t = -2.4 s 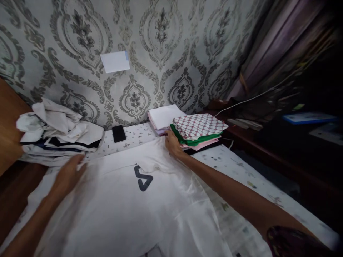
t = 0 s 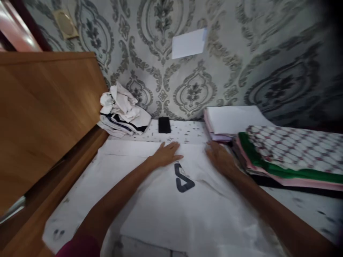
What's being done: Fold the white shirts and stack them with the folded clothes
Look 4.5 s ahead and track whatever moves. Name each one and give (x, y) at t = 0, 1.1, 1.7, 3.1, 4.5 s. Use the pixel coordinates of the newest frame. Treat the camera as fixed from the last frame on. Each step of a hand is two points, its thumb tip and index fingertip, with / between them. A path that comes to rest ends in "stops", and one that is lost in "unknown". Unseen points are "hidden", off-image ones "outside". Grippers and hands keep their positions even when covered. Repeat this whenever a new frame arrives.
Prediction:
white T-shirt with dark logo: (169, 189) (162, 191) (168, 190) (157, 195) (164, 202)
left hand: (181, 155)/(180, 145) (71, 192)/(73, 191) (127, 150)/(125, 143) (186, 176)/(189, 168) (80, 219)/(90, 213)
right hand: (207, 148)/(205, 144) (200, 151)/(199, 146) (198, 154)/(197, 147) (227, 196)/(215, 191) outside

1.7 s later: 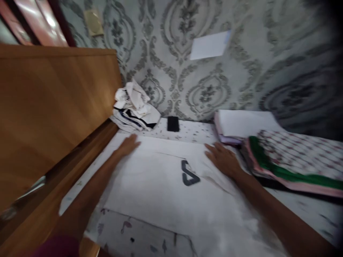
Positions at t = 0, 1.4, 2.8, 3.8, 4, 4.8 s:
white T-shirt with dark logo: (174, 182) (166, 184) (173, 190) (168, 168) (169, 171) (181, 167)
left hand: (138, 142)/(136, 136) (195, 170)/(198, 163) (97, 197)/(105, 194) (131, 149)/(129, 147) (196, 164)/(192, 157) (220, 158)/(214, 157)
right hand: (206, 152)/(205, 146) (232, 191)/(221, 186) outside (259, 177)/(257, 175) (286, 197)/(275, 194) (272, 216)/(276, 223)

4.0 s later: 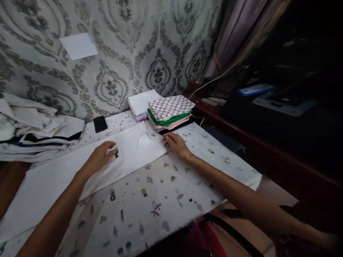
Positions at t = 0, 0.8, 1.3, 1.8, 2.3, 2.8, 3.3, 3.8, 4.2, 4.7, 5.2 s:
white T-shirt with dark logo: (96, 170) (104, 160) (105, 157) (107, 157) (106, 157) (98, 162) (100, 163) (101, 163) (100, 164) (100, 164) (96, 165)
left hand: (116, 149)/(116, 146) (136, 134)/(133, 136) (138, 132)/(135, 134) (136, 134)/(134, 136) (136, 134)/(135, 134) (136, 134)/(136, 134) (126, 143)/(119, 145) (124, 144)/(120, 146) (110, 151)/(111, 151) (34, 200)/(33, 203) (16, 202)/(17, 199)
right hand: (164, 137)/(162, 138) (165, 151)/(167, 153) (166, 152)/(169, 154) (169, 153)/(170, 153) (170, 152)/(172, 151) (145, 145)/(143, 147) (138, 142)/(137, 139) (144, 133)/(143, 132) (141, 133)/(139, 130) (122, 145)/(120, 147) (121, 143)/(119, 143)

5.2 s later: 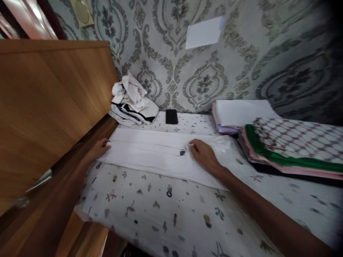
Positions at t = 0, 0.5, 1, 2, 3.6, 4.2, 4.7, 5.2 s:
white T-shirt with dark logo: (161, 153) (161, 154) (162, 152) (165, 154) (166, 153) stops
left hand: (110, 146)/(109, 143) (106, 146)/(105, 149) (117, 148)/(117, 142) (168, 181)/(174, 169) (114, 139)/(111, 138) (114, 137)/(111, 139) (117, 135)/(112, 138) (123, 128)/(123, 129)
right hand: (192, 147)/(188, 145) (188, 148)/(188, 149) (189, 148)/(184, 145) (178, 167)/(181, 150) (179, 165)/(178, 154) (137, 148)/(140, 141) (95, 165)/(104, 154) (110, 154)/(110, 155)

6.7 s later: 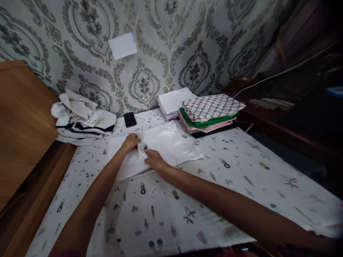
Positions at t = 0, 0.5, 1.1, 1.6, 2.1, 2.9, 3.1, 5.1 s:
white T-shirt with dark logo: (150, 150) (152, 149) (149, 151) (148, 154) (148, 152) (145, 154) (148, 152) (158, 158)
left hand: (139, 140)/(140, 139) (141, 135)/(142, 138) (148, 167)/(147, 152) (123, 144)/(120, 138) (133, 145)/(129, 137) (143, 187)/(149, 170) (115, 164)/(113, 156) (141, 154)/(135, 152)
right hand: (146, 163)/(137, 155) (147, 161)/(142, 152) (139, 134)/(137, 132) (139, 132)/(138, 130) (143, 130)/(139, 127) (135, 141)/(131, 138) (133, 138)/(130, 134) unknown

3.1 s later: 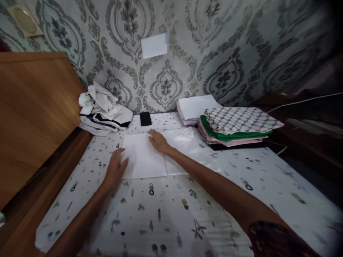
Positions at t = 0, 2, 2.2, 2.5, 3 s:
white T-shirt with dark logo: (161, 154) (171, 162) (173, 164) (173, 160) (174, 161)
left hand: (129, 159)/(128, 151) (154, 155)/(149, 151) (160, 154)/(155, 145) (184, 169)/(180, 152) (182, 161)/(181, 151)

